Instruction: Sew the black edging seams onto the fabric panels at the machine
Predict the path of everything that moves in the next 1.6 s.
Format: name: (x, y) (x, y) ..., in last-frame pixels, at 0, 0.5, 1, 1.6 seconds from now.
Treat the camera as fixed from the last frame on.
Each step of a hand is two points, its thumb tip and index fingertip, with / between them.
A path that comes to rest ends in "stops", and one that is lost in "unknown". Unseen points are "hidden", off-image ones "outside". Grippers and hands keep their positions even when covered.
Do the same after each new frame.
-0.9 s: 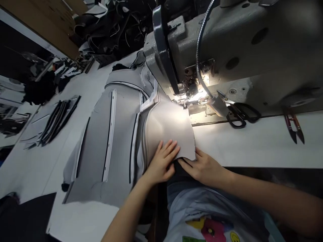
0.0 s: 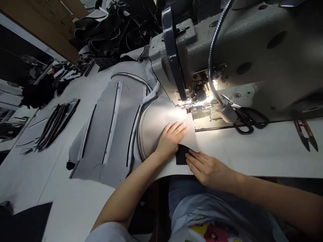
grey fabric panel with black edging: (129, 124) (128, 113) (127, 105) (124, 105)
left hand: (175, 139)/(187, 129) (180, 126)/(186, 126) (182, 112)/(185, 112) (180, 111)/(184, 111)
right hand: (192, 167)/(186, 161) (191, 153)/(186, 141) (188, 142)/(184, 130) (190, 140)/(183, 131)

